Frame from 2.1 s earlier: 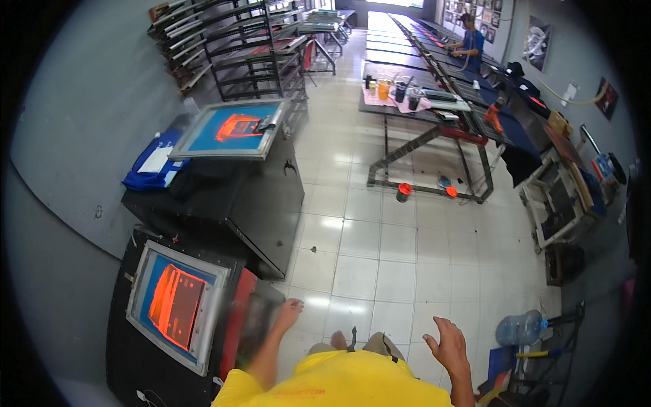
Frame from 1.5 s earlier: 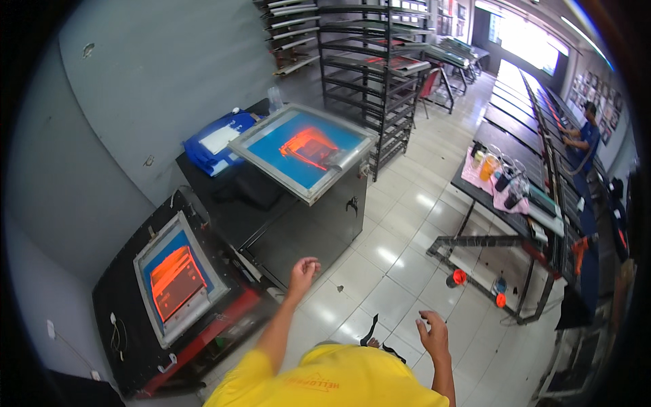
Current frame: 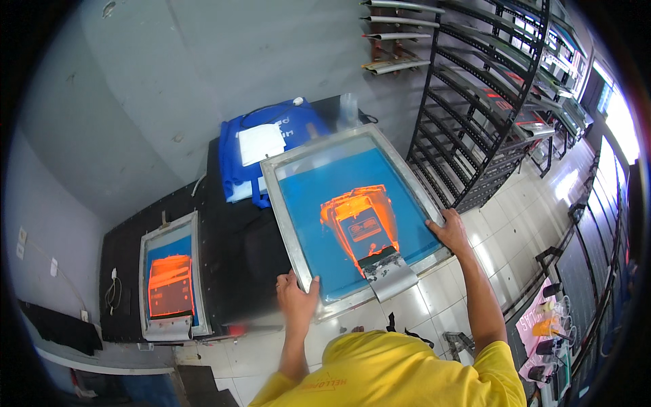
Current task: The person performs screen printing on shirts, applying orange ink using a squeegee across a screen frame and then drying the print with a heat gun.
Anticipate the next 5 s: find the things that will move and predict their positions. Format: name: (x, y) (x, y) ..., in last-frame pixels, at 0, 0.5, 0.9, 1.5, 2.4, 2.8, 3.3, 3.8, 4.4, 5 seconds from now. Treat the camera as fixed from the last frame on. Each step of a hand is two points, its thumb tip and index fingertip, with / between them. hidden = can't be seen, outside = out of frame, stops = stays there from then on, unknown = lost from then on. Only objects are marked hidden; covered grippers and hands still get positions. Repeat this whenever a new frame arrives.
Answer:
metal screen printing frame with blue mesh: (352, 216) (355, 221) (376, 221) (450, 367) hidden hidden hidden hidden hidden hidden
metal-handled squeegee: (389, 276) (386, 286) (358, 289) (335, 388) outside hidden hidden hidden hidden hidden
left hand: (315, 280)/(294, 269) (306, 286)/(291, 272) (284, 254)/(275, 233) (330, 277)/(350, 250) outside unknown
right hand: (431, 221)/(440, 213) (435, 232)/(445, 222) (439, 259)/(452, 252) outside unknown

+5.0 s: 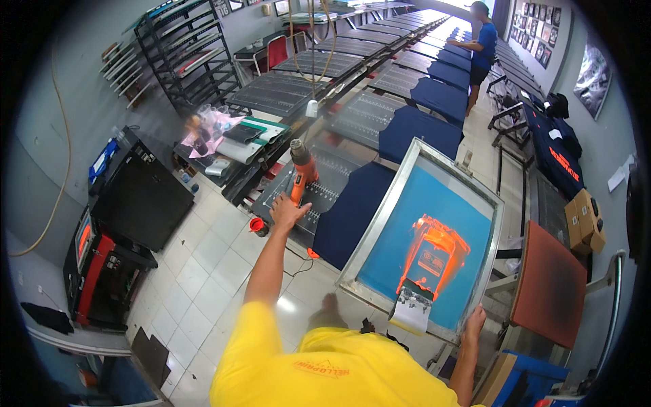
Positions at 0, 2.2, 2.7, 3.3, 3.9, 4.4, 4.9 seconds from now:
metal screen printing frame with blue mesh: (430, 242) (430, 232) (425, 229) (428, 234) stops
metal-handled squeegee: (412, 308) (405, 290) (397, 292) (393, 292) (394, 294) stops
orange heat gun: (303, 169) hidden hidden hidden (287, 59) (279, 79) (293, 97)
right hand: (481, 304)/(470, 309) (465, 303)/(458, 303) (465, 300)/(456, 298) (458, 309)/(451, 308) (458, 313)/(450, 313) (455, 308)/(450, 309) (452, 306)/(449, 309)

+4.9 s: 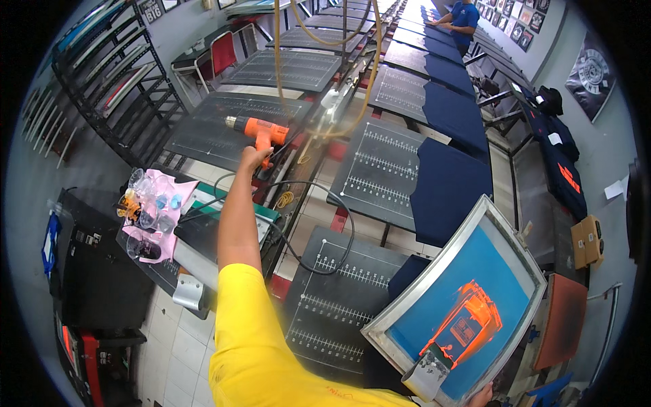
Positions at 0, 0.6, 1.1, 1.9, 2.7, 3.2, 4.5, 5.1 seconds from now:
metal screen printing frame with blue mesh: (464, 304) (462, 305) (454, 298) (448, 297) (418, 321) (432, 298) (387, 317) (368, 315)
metal-handled squeegee: (428, 373) (430, 372) (424, 363) (421, 363) (435, 363) (469, 321) (429, 323) (411, 324)
left hand: (272, 147)/(266, 156) (265, 142)/(253, 143) (288, 173)/(281, 175) (346, 288)/(348, 285) (352, 386)/(346, 375) (395, 375)/(383, 365) (381, 389)/(369, 388) (361, 388)/(349, 386)
right hand: (490, 378)/(485, 375) (490, 380)/(481, 376) (492, 368)/(482, 365) (495, 356)/(485, 354) (485, 292)/(476, 298) (496, 242)/(489, 246) (430, 243)/(424, 248) (412, 242)/(412, 250)

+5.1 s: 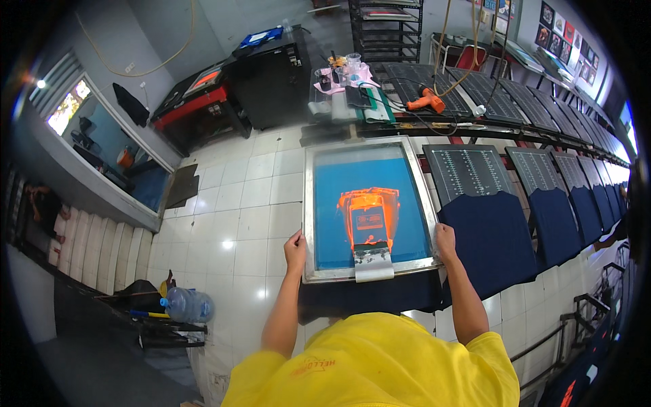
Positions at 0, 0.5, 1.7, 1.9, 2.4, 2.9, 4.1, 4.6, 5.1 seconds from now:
metal-handled squeegee: (372, 263) (373, 264) (371, 264) (371, 264) (374, 242) (373, 191) (377, 260) (366, 201) (376, 264)
left hand: (303, 234)/(301, 229) (302, 235)/(301, 228) (294, 251)/(296, 248) (324, 282)/(332, 284) (358, 278)/(371, 285) (362, 281)/(371, 292) stops
right hand: (438, 226)/(432, 233) (437, 226)/(434, 233) (412, 244)/(418, 230) (387, 286)/(380, 266) (386, 251)/(383, 236) (382, 196)/(378, 187) (394, 272)/(384, 255) (381, 207)/(375, 198) (389, 281)/(383, 262)

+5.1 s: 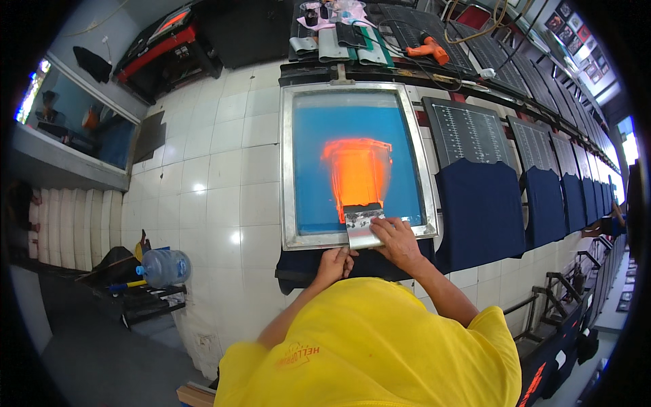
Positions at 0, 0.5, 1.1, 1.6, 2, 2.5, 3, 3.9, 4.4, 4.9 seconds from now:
metal-handled squeegee: (365, 227) (366, 229) (361, 227) (363, 228) (363, 217) (365, 224) (360, 216) (358, 187) (359, 188) (359, 170)
left hand: (346, 246)/(355, 256) (340, 252)/(349, 259) (280, 215)/(277, 205) (283, 220)/(282, 211) (335, 249)/(340, 255) (341, 244)/(353, 251) (347, 236)/(350, 218) (339, 196)/(349, 181) (341, 196)/(349, 183) (343, 174)/(350, 163)
right hand: (379, 247)/(374, 226) (394, 226)/(399, 208) (429, 190)/(428, 187) (407, 214)/(412, 195) (382, 229)/(374, 213) (383, 234)/(375, 219) (377, 232)/(369, 215) (371, 193)/(365, 182) (371, 191)/(365, 180) (372, 174)/(367, 164)

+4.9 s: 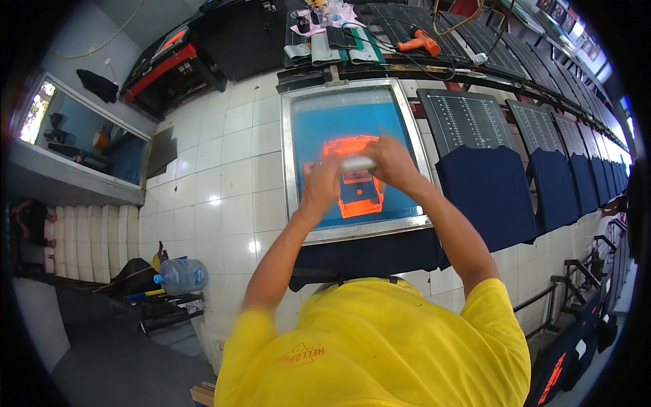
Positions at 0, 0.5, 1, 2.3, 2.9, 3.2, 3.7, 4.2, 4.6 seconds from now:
metal-handled squeegee: (357, 165) (361, 223) (360, 222) (362, 216) (355, 167) (359, 193) (364, 225) stops
left hand: (340, 170)/(346, 159) (348, 243)/(353, 228) (328, 231)/(323, 215) (351, 231)/(354, 215) (340, 173)/(343, 161) (346, 203)/(350, 187) (354, 247)/(355, 230) (299, 206)/(280, 196) (296, 206)/(281, 194)
right hand: (370, 168)/(364, 158) (372, 242)/(368, 221) (403, 207)/(407, 191) (379, 228)/(371, 214) (367, 167)/(361, 161) (374, 193)/(368, 186) (373, 245)/(375, 220) (432, 185)/(432, 180) (434, 183)/(433, 177)

